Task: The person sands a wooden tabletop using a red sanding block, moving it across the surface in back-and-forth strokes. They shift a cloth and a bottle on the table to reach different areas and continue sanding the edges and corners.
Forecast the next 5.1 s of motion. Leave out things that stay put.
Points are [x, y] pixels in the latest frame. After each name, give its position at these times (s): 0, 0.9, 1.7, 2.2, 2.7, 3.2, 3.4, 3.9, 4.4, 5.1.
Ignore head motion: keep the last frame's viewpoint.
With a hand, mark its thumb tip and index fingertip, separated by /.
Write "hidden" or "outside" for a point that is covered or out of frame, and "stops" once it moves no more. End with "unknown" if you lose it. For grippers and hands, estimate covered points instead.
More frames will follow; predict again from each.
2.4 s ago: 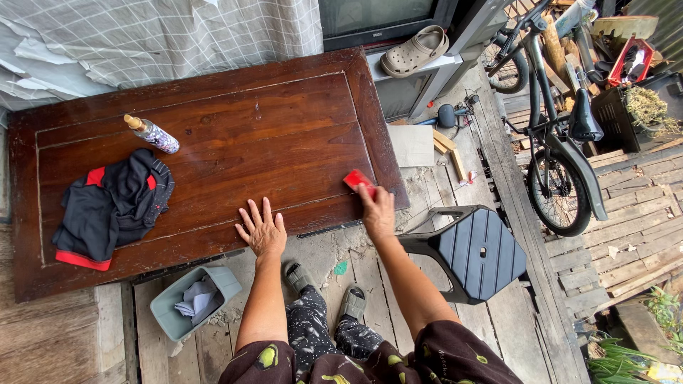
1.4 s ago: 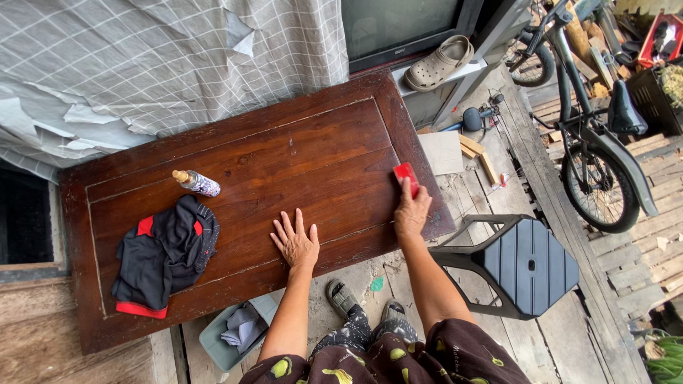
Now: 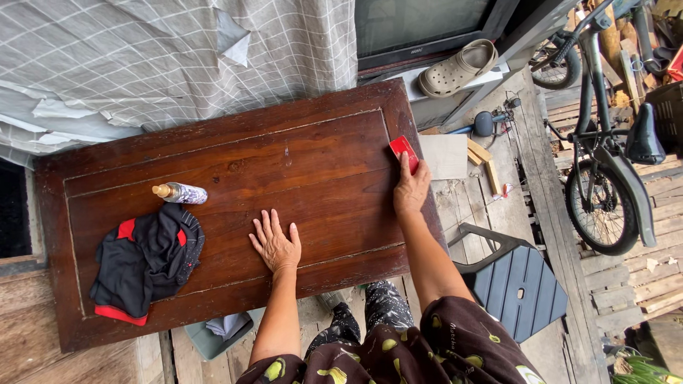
red sanding block: [404, 154] [379, 204] [405, 214] [391, 156] [384, 110] [387, 124] [383, 144] [378, 180] [347, 222] [299, 251]
left hand: [292, 224]/[271, 209] [288, 224]/[268, 208] [288, 221]/[270, 205] [307, 194]/[289, 177] [313, 177]/[295, 163] [314, 181]/[295, 166] [313, 194]/[293, 177] [298, 229]/[280, 211] [296, 256]/[278, 237] [270, 288]/[249, 271]
right hand: [409, 175]/[404, 151] [382, 226]/[380, 206] [404, 237]/[405, 214] [393, 177]/[391, 154] [390, 133]/[385, 108] [394, 146]/[388, 121] [389, 168]/[384, 142] [387, 203]/[380, 181] [362, 243]/[351, 223] [317, 267]/[299, 253]

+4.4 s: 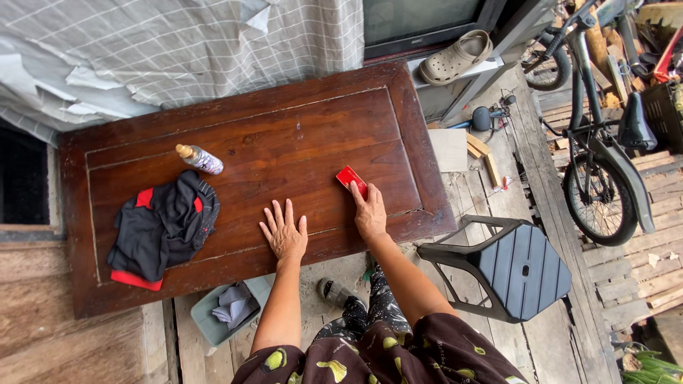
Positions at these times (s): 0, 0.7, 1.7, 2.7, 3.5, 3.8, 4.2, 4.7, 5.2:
red sanding block: [352, 181] [291, 221] [249, 289] [263, 319] outside outside outside outside outside
left hand: [303, 218]/[286, 200] [279, 248]/[259, 232] [258, 296]/[234, 304] [278, 336]/[259, 350] outside outside outside outside outside
right hand: [366, 202]/[356, 181] [324, 225]/[308, 209] [291, 262]/[274, 253] [292, 273]/[275, 269] outside outside outside outside outside

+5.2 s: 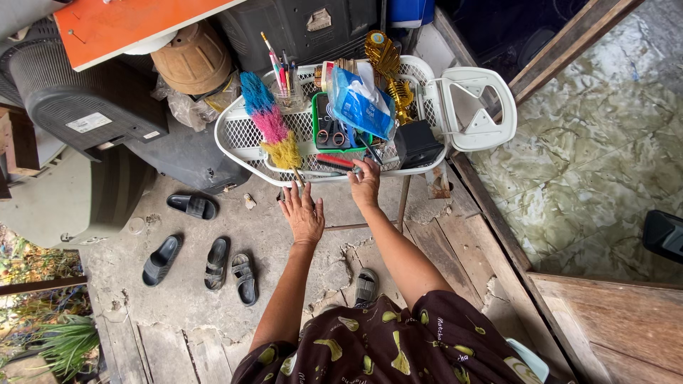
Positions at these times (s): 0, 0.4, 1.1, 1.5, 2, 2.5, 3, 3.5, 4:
red sanding block: [336, 163] [314, 174] [314, 174] [314, 174] [314, 174] hidden hidden hidden hidden
left hand: [319, 200]/[307, 183] [320, 208]/[309, 190] [372, 243]/[366, 224] [426, 262]/[426, 239] [530, 319]/[537, 292] [587, 355]/[599, 330] [617, 345]/[631, 320] [651, 342]/[670, 322] [673, 314]/outside
right hand: [348, 173]/[353, 161] [358, 191]/[360, 181] [421, 241]/[426, 232] [473, 271]/[485, 265] [581, 341]/[602, 341] outside outside [674, 362]/outside outside

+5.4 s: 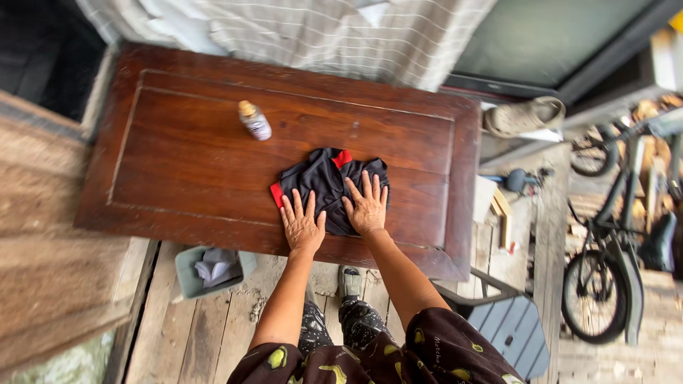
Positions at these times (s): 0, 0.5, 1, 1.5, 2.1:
black cloth with red trim: [331, 190] [394, 213] [302, 220] [369, 219] [454, 176]
left hand: [324, 212]/[312, 191] [365, 229]/[368, 205] [286, 231]/[280, 209] [339, 227]/[339, 204] [410, 197]/[413, 174]
right hand: [343, 198]/[347, 178] [397, 221]/[415, 208] [312, 225]/[322, 206] [370, 227]/[385, 211] [441, 195]/[457, 182]

